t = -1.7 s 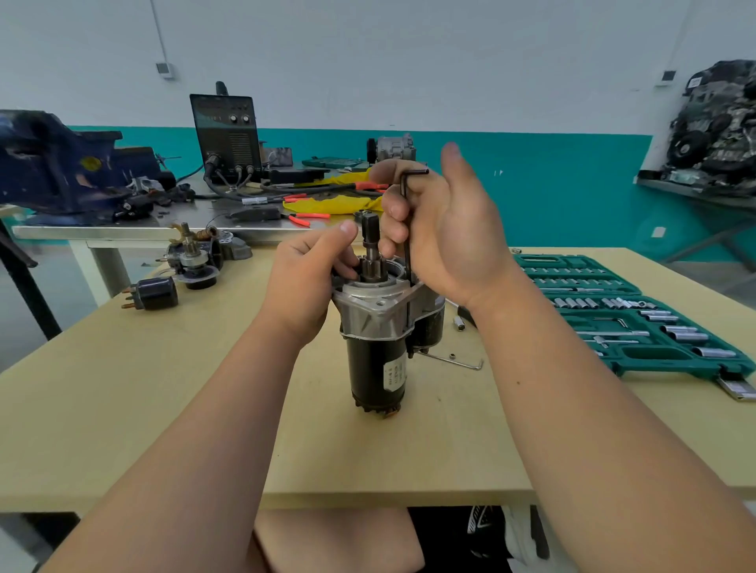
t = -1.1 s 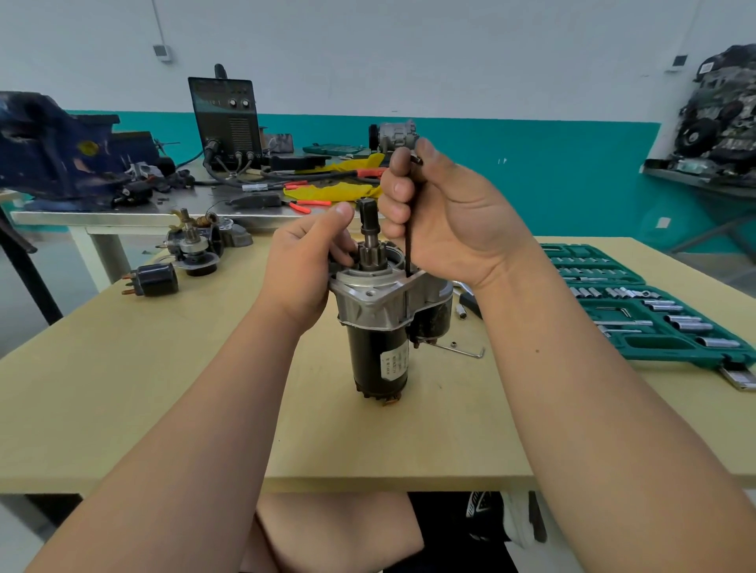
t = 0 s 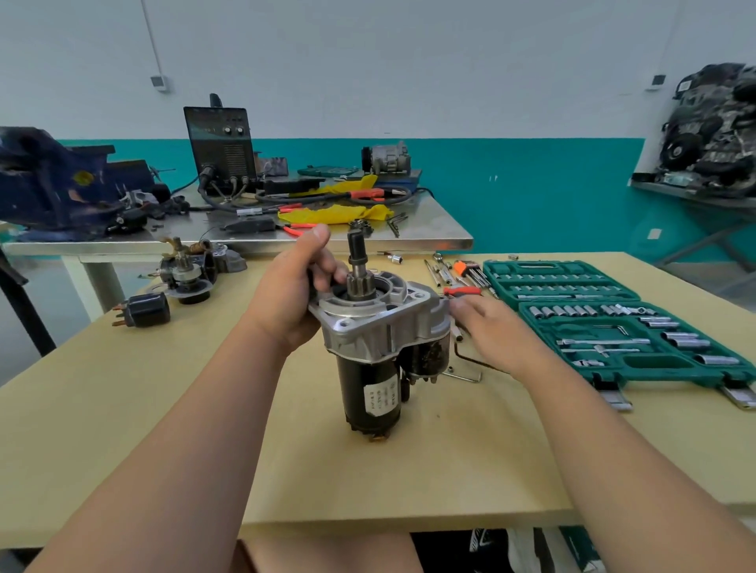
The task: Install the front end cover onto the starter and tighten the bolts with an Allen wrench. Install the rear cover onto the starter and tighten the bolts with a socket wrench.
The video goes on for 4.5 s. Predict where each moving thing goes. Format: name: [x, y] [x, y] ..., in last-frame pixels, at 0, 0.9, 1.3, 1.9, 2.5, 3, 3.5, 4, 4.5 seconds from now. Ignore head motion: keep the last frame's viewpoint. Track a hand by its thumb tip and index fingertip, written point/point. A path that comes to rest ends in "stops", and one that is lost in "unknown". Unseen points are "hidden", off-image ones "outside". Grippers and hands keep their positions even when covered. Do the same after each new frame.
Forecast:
black and silver starter motor: [378, 350] [270, 333] [245, 324] [248, 325] [291, 310] [303, 306] [299, 310] [330, 309] [322, 309]
black Allen wrench: [482, 363] [479, 349] stops
round black rear cover: hidden [402, 337] [402, 337] [402, 337] [372, 326] stops
black and green socket driver: [477, 329] [477, 329] [477, 329] [477, 329] [477, 329] [414, 306] [414, 315] [411, 322] [411, 322]
green-handled ratchet wrench: hidden hidden [457, 306] [457, 306] [457, 306] [450, 307] [433, 304] [419, 315] [419, 315]
black-handled driver: [470, 304] [470, 304] [470, 304] [470, 304] [470, 304] [470, 304] [444, 299] [426, 303] [426, 303]
left hand: [328, 224]/[330, 267] [257, 308]/[254, 316] [208, 284]/[240, 279] [208, 281]/[238, 272] [231, 266]/[286, 259] [259, 260]/[299, 257] [246, 258]/[297, 254] [295, 266]/[327, 260] [275, 263]/[317, 263]
right hand: [444, 300]/[435, 314] [392, 286]/[386, 287] [383, 314]/[378, 318] [480, 300]/[472, 297] [378, 315]/[365, 310] [411, 318]/[413, 305] [424, 305]/[448, 305] [481, 304]/[473, 292] [469, 309]/[469, 315]

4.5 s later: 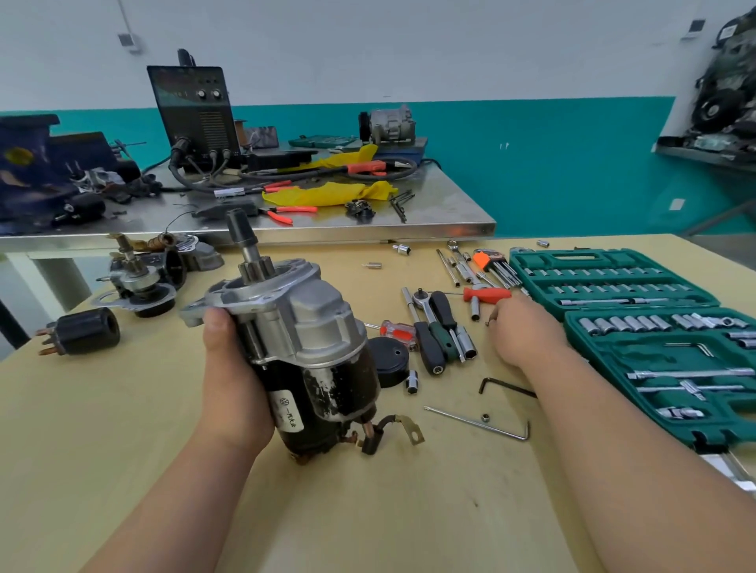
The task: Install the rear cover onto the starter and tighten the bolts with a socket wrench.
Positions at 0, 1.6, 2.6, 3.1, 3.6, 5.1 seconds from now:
black and silver starter motor: [304, 354] [169, 370] [292, 360] [360, 331] [317, 315] [302, 343]
black and green socket driver: [428, 345] [432, 325] [412, 340] stops
green-handled ratchet wrench: [436, 327] [426, 307] [416, 317] stops
left hand: [223, 296]/[296, 279] [122, 367]/[183, 325] [264, 338]/[324, 317] [321, 341]/[322, 405] [339, 292]/[315, 270] [286, 271]/[312, 247]
right hand: [498, 318]/[497, 324] [452, 320]/[445, 308] [292, 453]/[333, 301] [338, 321]/[402, 208] [341, 225]/[367, 196] [328, 216]/[300, 229]

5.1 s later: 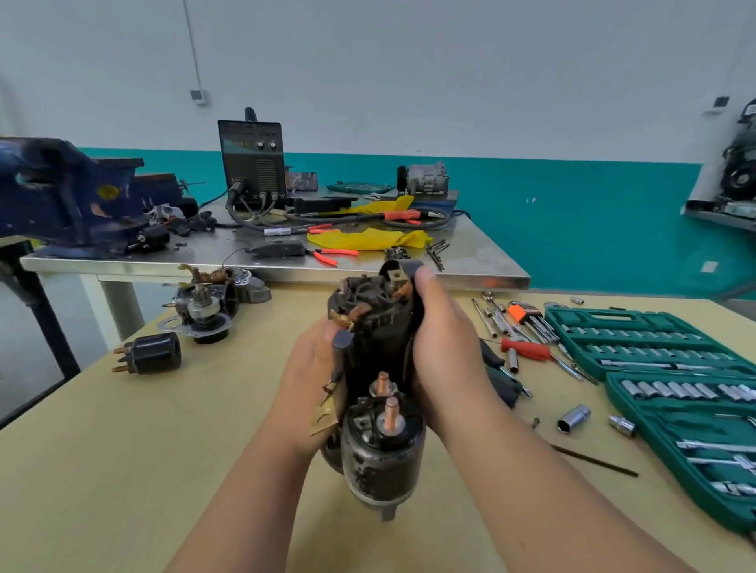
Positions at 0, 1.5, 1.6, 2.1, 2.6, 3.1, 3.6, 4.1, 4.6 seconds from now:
black and silver starter motor: [376, 384] [354, 369] [353, 370] [355, 377] [369, 383] [370, 380] [371, 382] [369, 375] [360, 377]
round black rear cover: [432, 447] [432, 447] [432, 447] [432, 447] [432, 447] [432, 447] [432, 447] [432, 447] [431, 351]
left hand: [363, 317]/[393, 299] [326, 293]/[345, 305] [327, 293]/[348, 304] [323, 291]/[352, 314] [349, 292]/[365, 312] [354, 302]/[365, 315] [364, 320]/[363, 311] [359, 333]/[363, 310] [369, 331]/[367, 334]
right hand: [408, 273]/[376, 280] [404, 311]/[396, 316] [391, 312]/[384, 318] [375, 308]/[365, 306] [410, 336]/[393, 333] [421, 363]/[385, 352] [403, 364]/[396, 368] [439, 375]/[435, 365] [412, 362]/[408, 321]

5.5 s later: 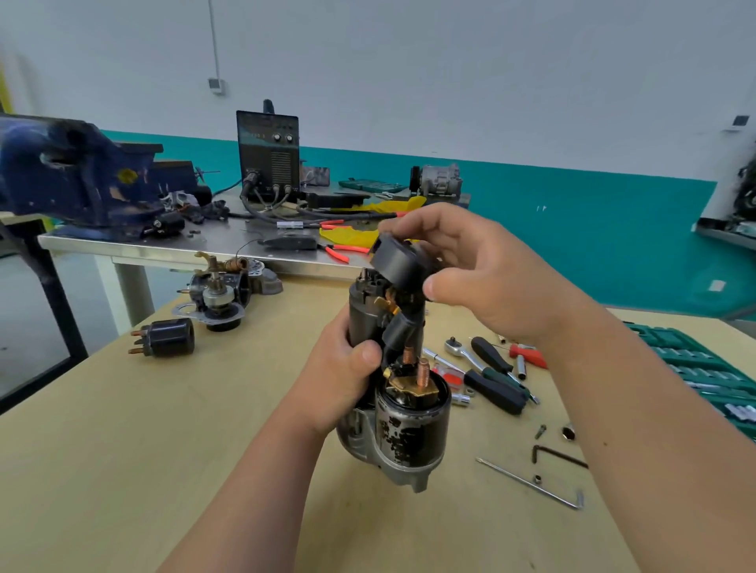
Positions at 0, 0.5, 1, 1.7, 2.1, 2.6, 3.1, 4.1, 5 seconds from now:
black and silver starter motor: [389, 390] [391, 390] [394, 389] [398, 391] [414, 392] [413, 398] [423, 399] [414, 399] [393, 397]
round black rear cover: [400, 262] [395, 266] [385, 272] [392, 281] [398, 311] [462, 368] [482, 371] [476, 378] [465, 397]
left hand: [396, 335]/[401, 308] [400, 336]/[408, 310] [404, 337]/[409, 314] [400, 310]/[412, 320] [435, 377]/[405, 321] [466, 407]/[422, 339] [478, 422]/[429, 341] [458, 417]/[429, 339] [461, 435]/[419, 344]
right hand: [423, 290]/[392, 240] [378, 282]/[392, 254] [401, 281]/[367, 253] [393, 242]/[359, 257] [401, 284]/[370, 270] [427, 425]/[429, 325] [467, 405]/[464, 317] [438, 427]/[469, 347] [447, 442]/[447, 334]

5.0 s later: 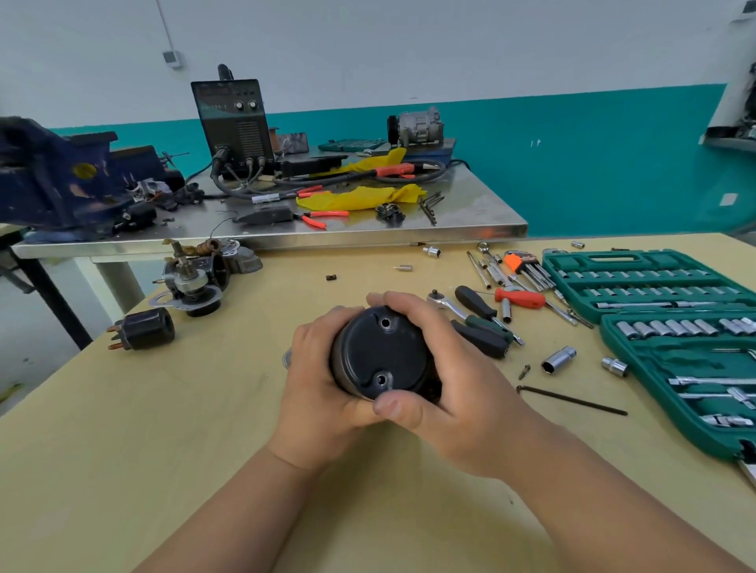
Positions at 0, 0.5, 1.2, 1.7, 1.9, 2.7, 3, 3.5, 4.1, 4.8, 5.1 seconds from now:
black and silver starter motor: [341, 360] [338, 364] [336, 366] [337, 364] [337, 363] [336, 362] [336, 361] [335, 365] [372, 365] stops
round black rear cover: [384, 352] [381, 359] [384, 364] [382, 362] [382, 360] [381, 360] [381, 361] [381, 362] [428, 329] [449, 406] [436, 410]
left hand: [412, 389]/[368, 302] [395, 394]/[357, 314] [402, 399]/[361, 318] [400, 407]/[371, 323] [402, 402]/[371, 321] [394, 396]/[367, 320] [399, 401]/[374, 326] [399, 397]/[364, 319] [407, 396]/[361, 308] [407, 400]/[361, 308] [406, 403]/[362, 311]
right hand: [378, 400]/[380, 287] [366, 398]/[394, 301] [360, 411]/[393, 303] [350, 414]/[393, 310] [351, 416]/[393, 310] [352, 410]/[388, 306] [356, 410]/[392, 307] [353, 411]/[397, 309] [452, 336]/[418, 282] [438, 378]/[384, 323] [417, 406]/[364, 307]

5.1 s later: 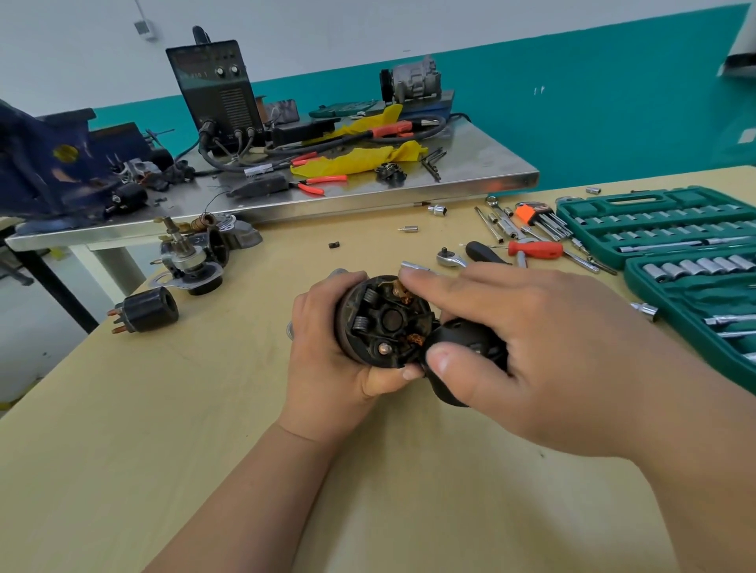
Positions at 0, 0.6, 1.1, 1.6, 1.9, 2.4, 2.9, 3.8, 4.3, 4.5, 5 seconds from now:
black and silver starter motor: [384, 321] [390, 330] [355, 334] [352, 325] [347, 323] [349, 318] [351, 316] [351, 318] [350, 311] [356, 307] [385, 310]
round black rear cover: [465, 360] [463, 373] [409, 309] [402, 318] [398, 319] [402, 317] [404, 311] [406, 312] [399, 301] [407, 286] [340, 194]
left hand: [428, 359]/[371, 263] [425, 348]/[386, 266] [407, 340]/[376, 271] [393, 328]/[374, 269] [395, 329]/[374, 271] [407, 329]/[377, 272] [426, 321]/[377, 267] [425, 339]/[375, 269] [427, 329]/[381, 258] [428, 330]/[390, 254] [368, 220]/[348, 187]
right hand: [445, 355]/[373, 255] [442, 335]/[382, 267] [343, 383]/[393, 227] [335, 368]/[403, 256] [346, 363]/[403, 256] [349, 373]/[401, 260] [363, 364]/[376, 250] [370, 374]/[381, 249] [365, 360]/[369, 243] [372, 347]/[382, 223] [374, 179]/[324, 126]

